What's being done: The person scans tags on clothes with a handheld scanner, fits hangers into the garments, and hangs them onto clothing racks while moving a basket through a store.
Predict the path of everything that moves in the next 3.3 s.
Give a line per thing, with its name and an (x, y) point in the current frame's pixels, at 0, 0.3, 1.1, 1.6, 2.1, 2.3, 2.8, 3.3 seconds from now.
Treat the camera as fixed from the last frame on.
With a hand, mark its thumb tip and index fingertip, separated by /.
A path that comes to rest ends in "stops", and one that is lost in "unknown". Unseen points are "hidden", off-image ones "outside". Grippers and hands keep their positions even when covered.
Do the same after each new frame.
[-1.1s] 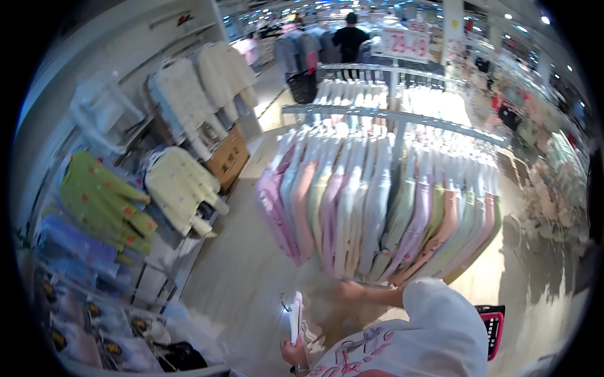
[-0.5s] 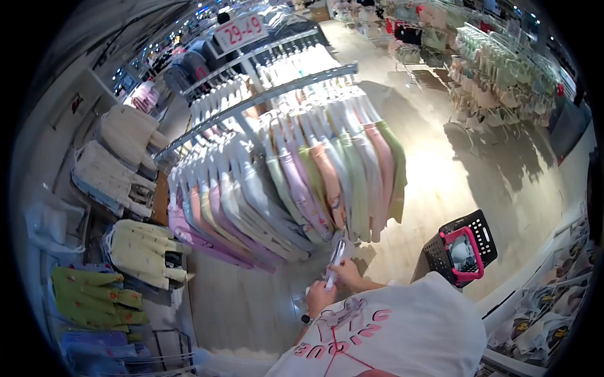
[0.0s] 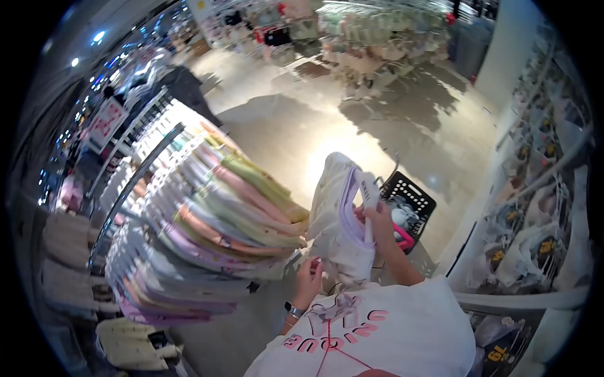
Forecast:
white patterned pajama top with purple collar on a hanger: (340, 217) (436, 180) (494, 214) (509, 194) (505, 175) (501, 172) (466, 150) (435, 121)
black shopping basket with pink handle: (404, 209) (404, 209) (404, 209) (408, 199) (405, 183) (394, 178) (368, 174) (334, 160)
left hand: (324, 266)/(321, 259) (362, 246)/(360, 236) (396, 218)/(398, 186) (397, 205)/(392, 204) (396, 194)/(390, 193) (393, 193)/(386, 191) (410, 175)/(406, 174) (375, 141)/(370, 143)
right hand: (363, 213)/(361, 208) (483, 200)/(481, 189) (545, 232)/(548, 223) (534, 196)/(535, 190) (526, 186)/(527, 180) (527, 181)/(527, 175) (493, 143)/(493, 139) (453, 107)/(451, 104)

